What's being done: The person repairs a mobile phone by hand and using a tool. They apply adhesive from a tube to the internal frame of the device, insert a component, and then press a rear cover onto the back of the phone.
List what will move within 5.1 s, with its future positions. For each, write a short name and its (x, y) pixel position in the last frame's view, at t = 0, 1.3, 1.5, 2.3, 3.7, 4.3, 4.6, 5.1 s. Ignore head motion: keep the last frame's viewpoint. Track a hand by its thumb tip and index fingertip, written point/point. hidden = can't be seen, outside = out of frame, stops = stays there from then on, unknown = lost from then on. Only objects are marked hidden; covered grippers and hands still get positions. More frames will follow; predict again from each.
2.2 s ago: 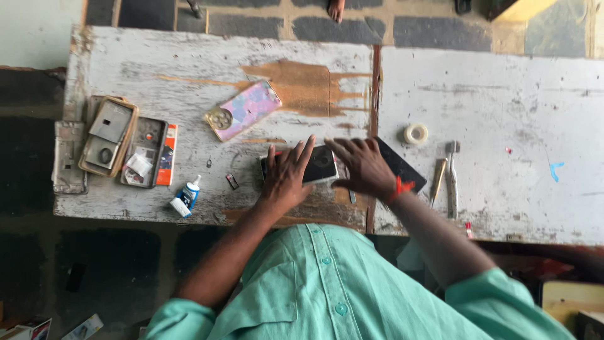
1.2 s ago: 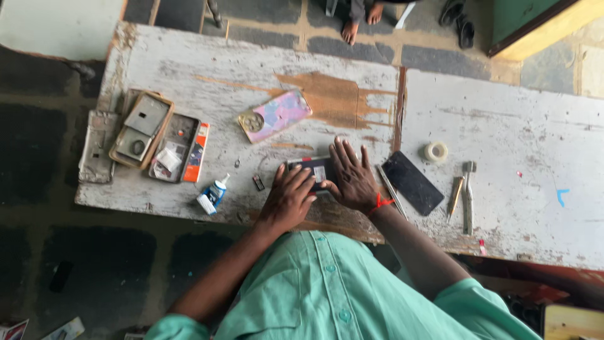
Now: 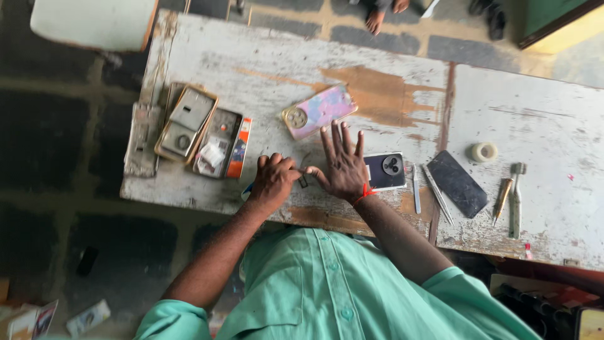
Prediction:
black smartphone with round camera: (372, 172) (372, 172) (377, 162) (387, 149) (386, 159) stops
small black SIM tray: (303, 180) (401, 185) (409, 185) (410, 153) hidden hidden hidden hidden
left hand: (295, 173)/(299, 174) (419, 187)/(419, 176) (388, 187)/(406, 161) (405, 161)/(409, 143) (419, 167)/(416, 159) (413, 166)/(413, 159) (412, 166)/(413, 158) (412, 164)/(416, 154)
right hand: (307, 167)/(326, 125) (429, 191)/(431, 186) (437, 189)/(439, 184) (439, 164)/(441, 157) (431, 171)/(432, 161) (431, 174)/(431, 163) (427, 175)/(426, 163) (429, 177)/(433, 161)

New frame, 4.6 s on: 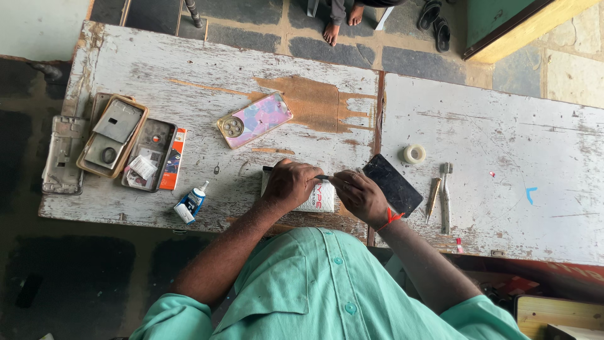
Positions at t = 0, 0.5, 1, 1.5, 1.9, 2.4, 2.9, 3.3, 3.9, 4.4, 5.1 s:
black smartphone with round camera: (300, 175) (301, 173) (297, 157) (318, 171) (319, 178) (320, 173) (322, 173) (307, 168) (299, 167) (308, 171) (306, 171)
left hand: (318, 181)/(320, 174) (318, 179)/(320, 170) (284, 144)/(282, 136) (307, 157)/(303, 142) (300, 160)/(301, 149) (301, 147)/(303, 137) (281, 132)/(302, 129) (264, 138)/(275, 131) (251, 151)/(296, 131) (262, 157)/(305, 141) (259, 159)/(304, 141)
right hand: (335, 190)/(330, 179) (338, 192)/(337, 176) (334, 183)/(331, 165) (335, 172)/(336, 162) (334, 188)/(345, 173) (378, 169)/(348, 157) (342, 196)/(346, 158) (344, 198)/(337, 171) (329, 210)/(340, 179) (306, 213)/(312, 170) (315, 220)/(318, 177)

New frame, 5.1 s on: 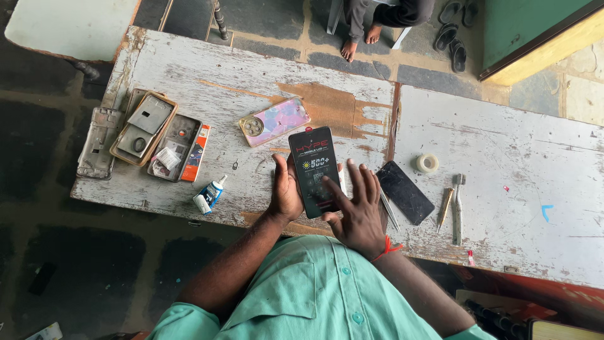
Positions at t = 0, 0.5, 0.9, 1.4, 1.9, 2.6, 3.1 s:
black smartphone with round camera: (316, 172) (314, 169) (314, 171) (317, 178) (323, 184) (318, 185) (314, 190)
left hand: (272, 158)/(316, 145) (268, 153)/(318, 142) (282, 155)/(321, 146) (306, 159)/(327, 156) (294, 167)/(296, 161) (309, 208)/(307, 166) (309, 213)/(317, 169)
right hand: (322, 219)/(328, 178) (336, 223)/(333, 205) (336, 211)/(345, 184) (343, 194)/(341, 179) (353, 186)/(352, 181) (350, 195)/(359, 206) (440, 275)/(439, 273)

